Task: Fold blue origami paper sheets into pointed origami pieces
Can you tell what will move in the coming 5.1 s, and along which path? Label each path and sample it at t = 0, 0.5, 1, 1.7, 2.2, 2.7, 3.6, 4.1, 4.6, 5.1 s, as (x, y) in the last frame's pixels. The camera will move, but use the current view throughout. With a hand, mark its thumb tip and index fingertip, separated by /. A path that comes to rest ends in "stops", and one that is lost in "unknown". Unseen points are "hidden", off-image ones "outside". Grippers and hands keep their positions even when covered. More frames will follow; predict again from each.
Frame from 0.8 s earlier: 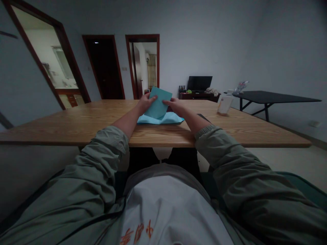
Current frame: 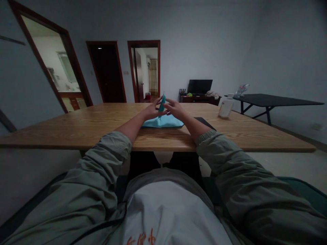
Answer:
left hand: (167, 113)/(164, 97) (165, 111)/(165, 97) (161, 107)/(162, 97) (163, 110)/(163, 95) (162, 109)/(163, 99) (151, 101)/(152, 98) (157, 103)/(159, 103) (158, 108)/(159, 103) (162, 107)/(164, 94) (164, 103)/(163, 103)
right hand: (163, 105)/(162, 100) (163, 107)/(161, 100) (161, 109)/(160, 102) (159, 113)/(160, 97) unknown

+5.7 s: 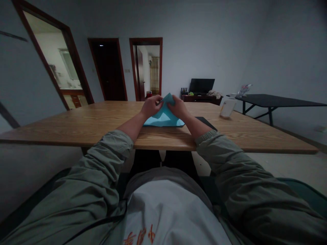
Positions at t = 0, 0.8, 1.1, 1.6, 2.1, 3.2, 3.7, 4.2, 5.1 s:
blue origami paper sheet: (166, 110) (166, 110) (168, 109) (170, 109) (168, 110) (159, 109) (154, 115) (158, 121) (160, 121)
left hand: (164, 102)/(164, 102) (164, 105)/(160, 106) (167, 108)/(163, 107) (167, 104)/(166, 106) (166, 100)/(166, 100) (159, 101)/(156, 101) unknown
right hand: (168, 103)/(167, 99) (169, 104)/(171, 103) (168, 103)/(170, 103) (170, 101)/(168, 101) (168, 101)/(167, 100) (169, 101)/(170, 98) (162, 120)/(159, 108) (165, 128)/(162, 121) (164, 124)/(163, 119)

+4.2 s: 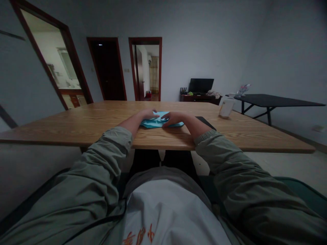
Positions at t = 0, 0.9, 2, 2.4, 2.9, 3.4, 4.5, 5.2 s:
left hand: (160, 118)/(157, 114) (157, 127)/(162, 117) (149, 121)/(146, 119) (148, 122)/(147, 119) (147, 122)/(147, 119) (147, 121)/(147, 119) (146, 120)/(146, 118) (146, 123)/(149, 120)
right hand: (164, 128)/(161, 121) (163, 123)/(162, 119) (169, 119)/(167, 118) (170, 120)/(168, 116) (171, 118)/(172, 116) (172, 121)/(171, 121) (171, 121)/(170, 120) (171, 122)/(168, 117)

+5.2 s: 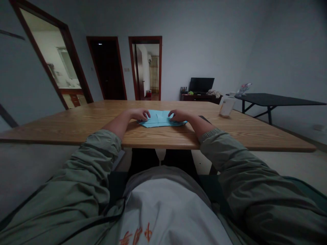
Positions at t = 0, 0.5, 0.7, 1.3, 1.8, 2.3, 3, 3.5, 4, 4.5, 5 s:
blue origami paper sheet: (159, 120) (163, 119) (163, 120) (161, 114) (160, 110) (159, 111) (162, 103) (159, 107) (160, 115) (161, 119) (159, 119)
left hand: (146, 122)/(150, 119) (161, 123)/(162, 121) (161, 123)/(164, 117) (156, 117)/(156, 113) (153, 109)/(150, 111) (152, 111)/(149, 112) (160, 106)/(160, 104) (155, 108)/(156, 105) (151, 115)/(150, 112) (152, 125)/(153, 119) (151, 127)/(152, 120)
right hand: (171, 121)/(169, 117) (170, 121)/(168, 119) (169, 121)/(169, 117) (168, 108)/(169, 102) (167, 104)/(171, 110) (167, 105)/(172, 111) (159, 113)/(156, 109) (170, 106)/(170, 105) (170, 113)/(171, 114) (172, 120)/(171, 118) (168, 126)/(165, 121)

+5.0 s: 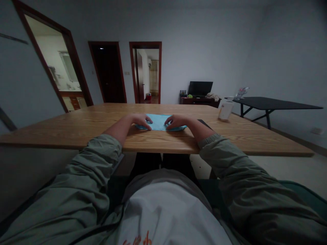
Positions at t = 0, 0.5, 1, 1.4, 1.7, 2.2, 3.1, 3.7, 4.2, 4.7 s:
left hand: (151, 130)/(152, 123) (147, 127)/(150, 124) (147, 126)/(148, 123) (147, 122)/(148, 121) (147, 123)/(147, 119) (147, 123)/(146, 122) (148, 125)/(148, 122) (160, 127)/(159, 121) (157, 123)/(159, 121) (156, 118)/(159, 117)
right hand: (168, 130)/(165, 124) (173, 129)/(165, 125) (171, 123)/(169, 123) (174, 121)/(169, 120) (174, 122)/(170, 120) (173, 123)/(171, 120) (174, 123)/(172, 121) (161, 126)/(159, 122) (159, 126)/(160, 119) (161, 126)/(159, 119)

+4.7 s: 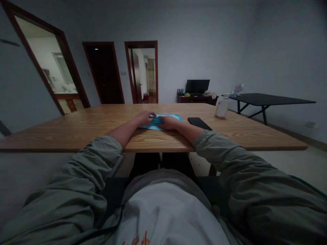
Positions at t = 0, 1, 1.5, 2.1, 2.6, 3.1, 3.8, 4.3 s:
blue origami paper sheet: (157, 120) (164, 97) (165, 100) (163, 104) stops
left hand: (154, 118)/(156, 117) (164, 105)/(165, 96) (162, 112)/(164, 100) stops
right hand: (159, 125)/(157, 119) (164, 100)/(159, 101) unknown

